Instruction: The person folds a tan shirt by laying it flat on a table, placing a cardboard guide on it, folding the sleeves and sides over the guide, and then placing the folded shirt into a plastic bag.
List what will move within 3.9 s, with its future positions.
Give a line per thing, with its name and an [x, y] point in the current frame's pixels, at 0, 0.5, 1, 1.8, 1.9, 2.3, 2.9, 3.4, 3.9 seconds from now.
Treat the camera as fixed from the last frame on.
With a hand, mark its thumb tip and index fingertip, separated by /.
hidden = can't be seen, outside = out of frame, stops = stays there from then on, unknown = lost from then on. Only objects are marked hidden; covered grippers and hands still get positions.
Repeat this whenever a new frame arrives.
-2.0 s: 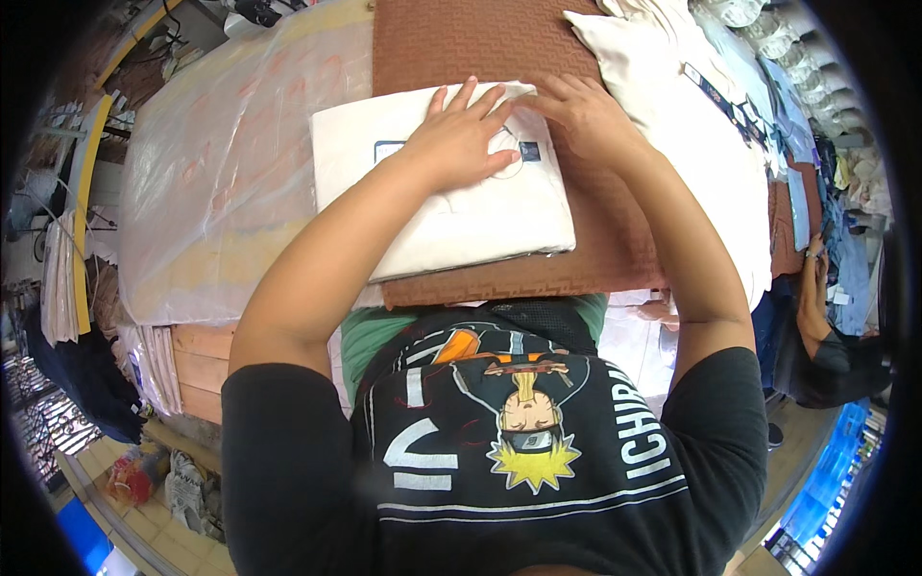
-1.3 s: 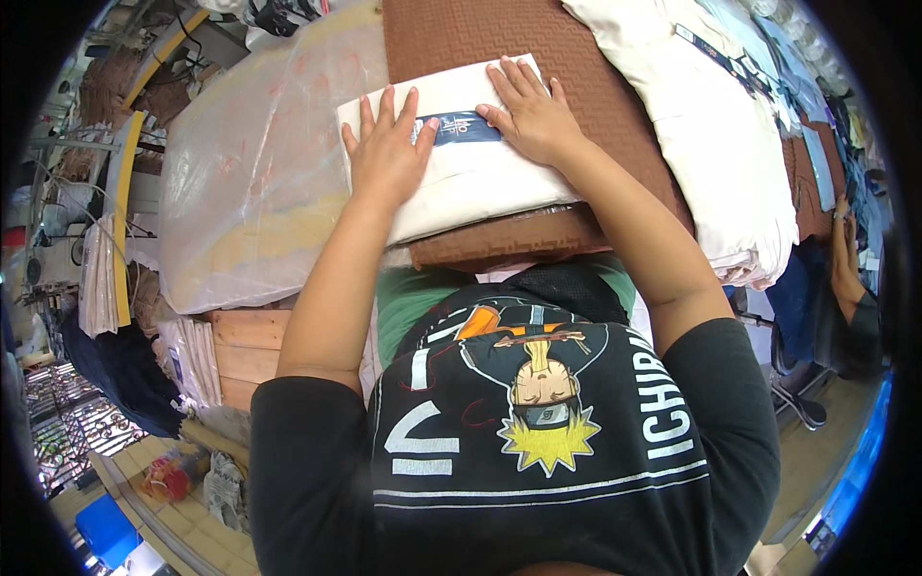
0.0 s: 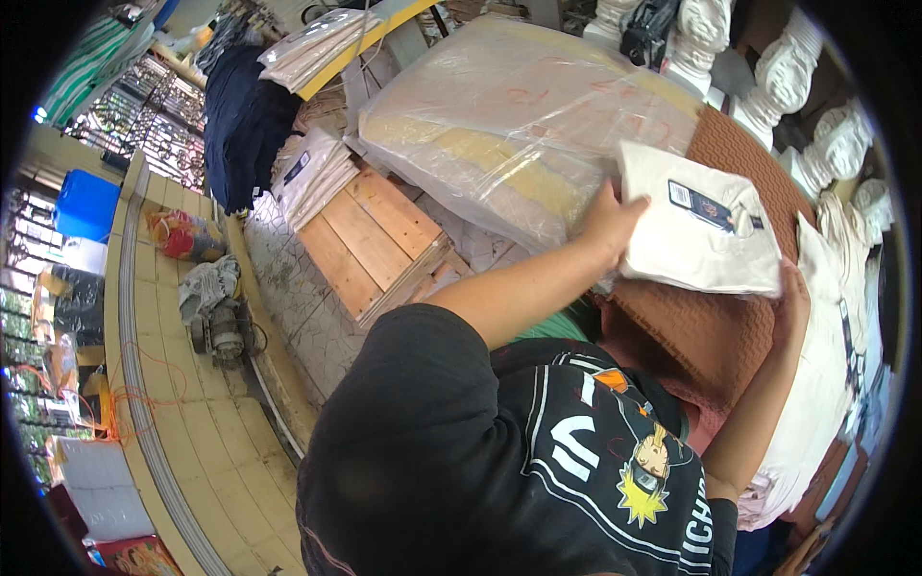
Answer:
folded tan shirt in a plastic bag: [700, 223] [685, 235] stops
folded tan shirt in a plastic bag: [308, 40] [308, 40] [308, 40] [329, 47] [303, 50] [313, 55] [305, 64] [314, 57] [309, 48]
left hand: [650, 206]/[632, 189] [645, 253]/[631, 228] [354, 97]/[350, 94] [275, 76]/[280, 87] [267, 78]/[270, 90] [287, 86]/[283, 96] [298, 104]/[292, 109] [282, 84]/[276, 96] [474, 98]/[467, 85]
right hand: [786, 267]/[779, 262] [761, 270]/[772, 257] [766, 281]/[778, 271] [767, 285]/[780, 277] [765, 280]/[778, 272] [769, 291]/[781, 284] unknown

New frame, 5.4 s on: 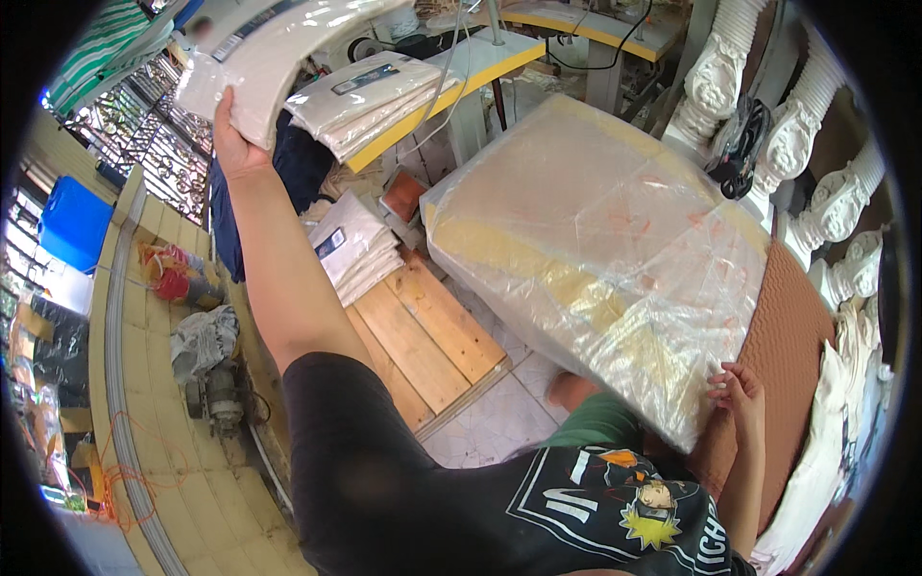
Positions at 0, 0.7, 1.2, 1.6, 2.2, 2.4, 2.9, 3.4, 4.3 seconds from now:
folded tan shirt in a plastic bag: [267, 46] [363, 75] [412, 65] stops
tan long-sleeved buttoned shirt: [817, 454] [817, 454] [817, 454] [817, 454] [817, 454] [817, 454] [817, 454] [790, 468] [794, 460]
left hand: [224, 91]/[236, 79] [311, 96]/[293, 107] [323, 58]/[272, 54] [517, 488]/[576, 515] outside [785, 448]/[787, 434] [804, 357]/[801, 347] [828, 388]/[821, 384] [834, 410]/[840, 392]
right hand: [731, 372]/[724, 366] [728, 364]/[722, 362] [728, 364]/[721, 363] [720, 442]/[716, 413] unknown

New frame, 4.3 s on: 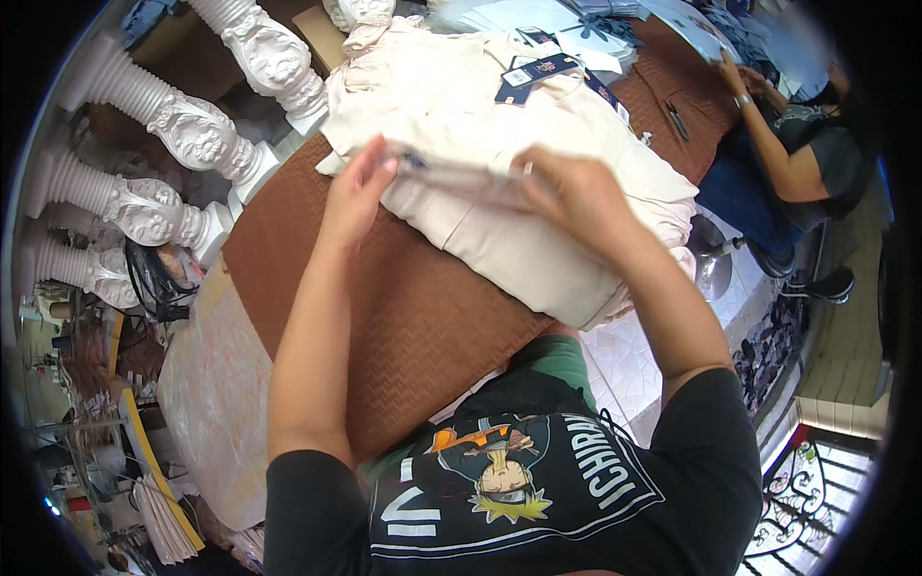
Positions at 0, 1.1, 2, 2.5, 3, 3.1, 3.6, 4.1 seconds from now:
tan long-sleeved buttoned shirt: [490, 202] [543, 172] [496, 153] [293, 309] [339, 293] [350, 282] [374, 278] [297, 310]
left hand: [390, 163]/[380, 137] [484, 109]/[491, 89] [212, 23]/[231, 12] unknown
right hand: [523, 187]/[521, 167] [595, 94]/[592, 85] [602, 81]/[616, 47] unknown

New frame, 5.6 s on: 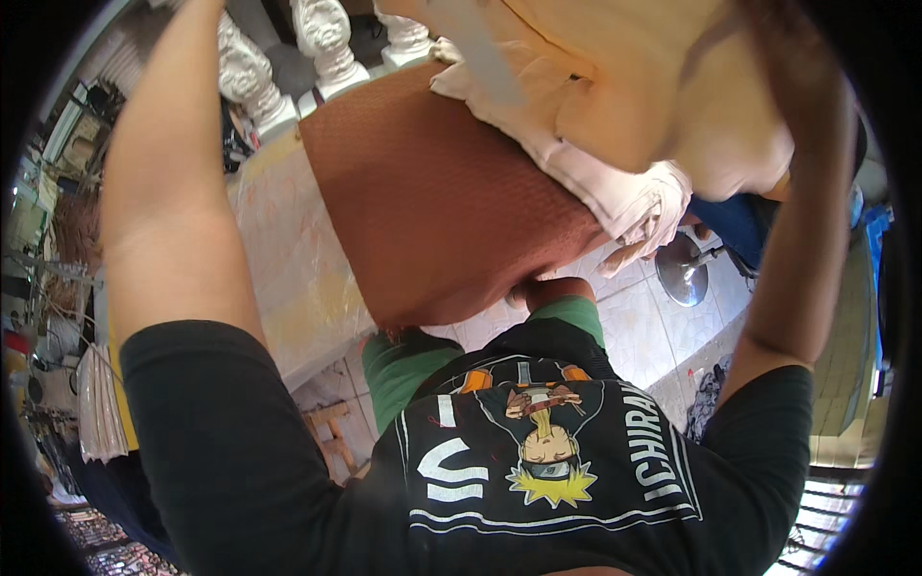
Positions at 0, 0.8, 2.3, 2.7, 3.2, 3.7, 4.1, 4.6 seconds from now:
tan long-sleeved buttoned shirt: [648, 79] [413, 227] [413, 227] [410, 239] [397, 252] [426, 256] [420, 246] [383, 258]
left hand: outside [200, 210]/[193, 198] [349, 225]/[324, 194] [285, 123]/[284, 116] [206, 108]/[196, 114] [241, 242]/[235, 246] [238, 258]/[232, 263] [240, 359]/[235, 371]
right hand: [635, 6]/outside [322, 356]/[299, 336] [536, 134]/[542, 123] [476, 87]/[493, 73] [472, 41]/[485, 36] [527, 82]/[532, 71] [586, 164]/[593, 154] [597, 207]/[611, 208]

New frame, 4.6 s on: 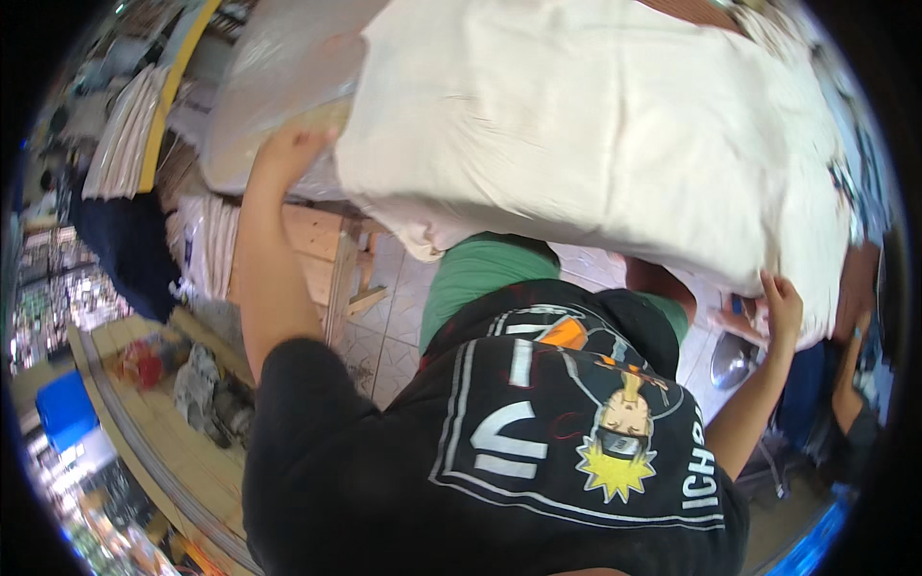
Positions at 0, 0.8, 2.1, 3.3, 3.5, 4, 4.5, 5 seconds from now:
tan long-sleeved buttoned shirt: [562, 130] [612, 127] [638, 136] [617, 134] [614, 130] [619, 114] [612, 131] [585, 110]
left hand: [328, 131]/[312, 139] [341, 86]/[335, 74] [759, 49]/[757, 36] [605, 138]/[604, 94] [603, 134]/[604, 91] unknown
right hand: [764, 275]/[769, 285] [772, 291]/[773, 295] [773, 284]/[781, 278] [702, 280]/[713, 288] [702, 275]/[703, 275] [716, 273]/[713, 268] [731, 307]/[725, 301] [855, 243]/[847, 241]

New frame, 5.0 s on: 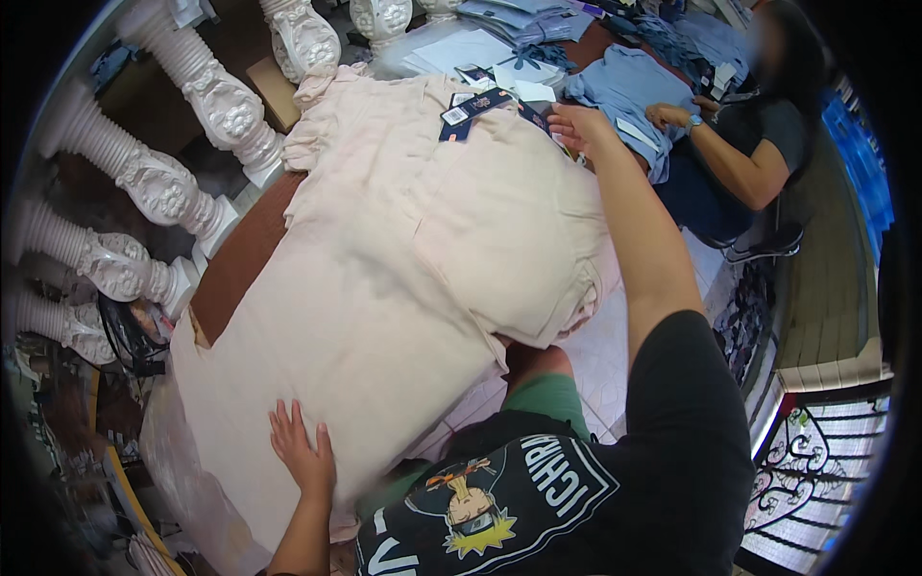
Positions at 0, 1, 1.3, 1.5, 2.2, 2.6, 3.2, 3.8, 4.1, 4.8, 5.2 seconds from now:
clear plastic bag with white cardboard guide: hidden hidden hidden hidden hidden [519, 82] [522, 85] [571, 97] [645, 74] [343, 369] [335, 389]
left hand: [320, 426]/[295, 401] [318, 433]/[289, 409] [318, 434]/[290, 407] [318, 437]/[290, 412] [318, 435]/[290, 411] [319, 440]/[290, 417] [320, 433]/[290, 409] [320, 431]/[292, 407] [317, 421]/[291, 398] [293, 435]/[297, 427] [288, 435]/[301, 436]
right hand: [551, 105]/[549, 113] [520, 82]/[534, 76] [532, 89]/[538, 83] [524, 86]/[536, 84] [544, 86]/[552, 79] [512, 103]/[524, 78] [538, 87]/[558, 92] [599, 104]/[608, 110] [689, 80]/[702, 83] [404, 298]/[406, 261] [340, 445]/[317, 408]

